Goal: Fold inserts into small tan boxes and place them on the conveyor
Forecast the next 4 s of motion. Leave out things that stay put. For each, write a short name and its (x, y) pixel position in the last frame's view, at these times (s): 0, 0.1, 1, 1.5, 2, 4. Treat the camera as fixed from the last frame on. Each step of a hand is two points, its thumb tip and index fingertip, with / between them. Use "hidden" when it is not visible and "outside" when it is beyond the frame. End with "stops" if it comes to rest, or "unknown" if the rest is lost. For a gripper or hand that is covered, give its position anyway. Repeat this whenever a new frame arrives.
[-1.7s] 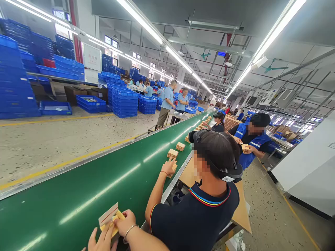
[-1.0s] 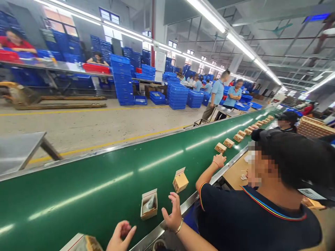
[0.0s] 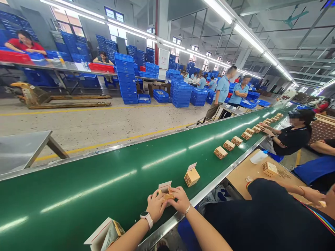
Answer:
small tan box: (166, 193) (167, 194) (177, 186) (214, 149) stops
small tan box: (106, 236) (106, 236) (106, 236) (135, 213) (148, 208) (206, 167)
left hand: (165, 201)/(168, 198) (165, 199)/(163, 195) (158, 233)/(153, 240) (141, 226)/(140, 210) (146, 215)/(153, 202) (136, 222)/(133, 209)
right hand: (167, 202)/(166, 198) (167, 197)/(168, 200) (179, 191)/(187, 185) (149, 224)/(142, 208) (153, 218)/(148, 202) (154, 216)/(154, 199)

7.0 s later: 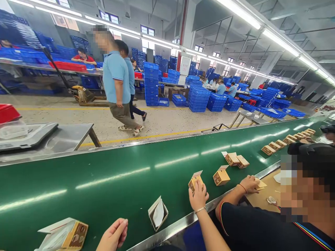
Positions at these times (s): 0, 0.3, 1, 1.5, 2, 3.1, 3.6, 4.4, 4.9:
small tan box: (195, 183) (198, 183) (229, 164) stops
small tan box: (158, 213) (158, 213) (170, 204) (176, 195) (187, 193) (210, 170) stops
small tan box: (65, 236) (65, 236) (65, 236) (65, 236) (65, 236) (65, 236) (139, 195) (153, 186) (166, 188)
right hand: (190, 191)/(194, 183) (193, 190)/(197, 181) (179, 219)/(172, 202) (174, 216)/(173, 206) (179, 201)/(180, 202) (194, 200)/(199, 197) (150, 216)/(149, 197) (158, 203)/(157, 195) (169, 196)/(173, 190)

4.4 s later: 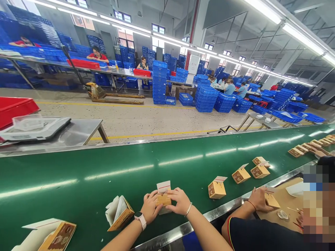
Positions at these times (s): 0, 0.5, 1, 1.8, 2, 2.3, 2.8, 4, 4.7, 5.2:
small tan box: (164, 196) (174, 197) (180, 197) (211, 185) stops
small tan box: (119, 213) (119, 213) (119, 213) (142, 202) (149, 199) (158, 198) (172, 190) hidden (195, 183) (195, 183)
small tan box: (52, 236) (52, 236) (52, 236) (52, 236) (52, 236) (52, 236) (52, 236) (52, 236) (149, 204) (163, 200)
left hand: (161, 204)/(165, 199) (170, 201)/(165, 196) (177, 197)/(173, 192) (149, 214)/(151, 187) (153, 213)/(152, 190) (155, 214)/(159, 197) (173, 203)/(176, 194) (135, 230)/(137, 225) (155, 203)/(155, 200) (161, 201)/(158, 198)
right hand: (165, 209)/(164, 199) (175, 201)/(180, 195) (180, 197)/(184, 194) (151, 222)/(157, 193) (159, 209)/(161, 188) (172, 205)/(168, 195) (175, 204)/(174, 198) unknown

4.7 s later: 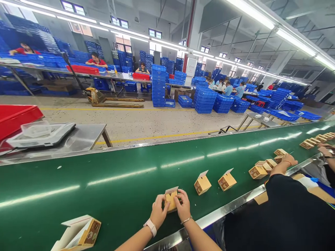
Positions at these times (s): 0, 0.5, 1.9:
small tan box: (171, 199) (179, 197) (179, 193)
small tan box: (79, 234) (79, 234) (36, 244)
left hand: (168, 202)/(167, 200) (173, 200)/(169, 198) (100, 222)/(99, 217)
right hand: (174, 199)/(173, 200) (184, 203)/(188, 197) (110, 223)/(120, 213)

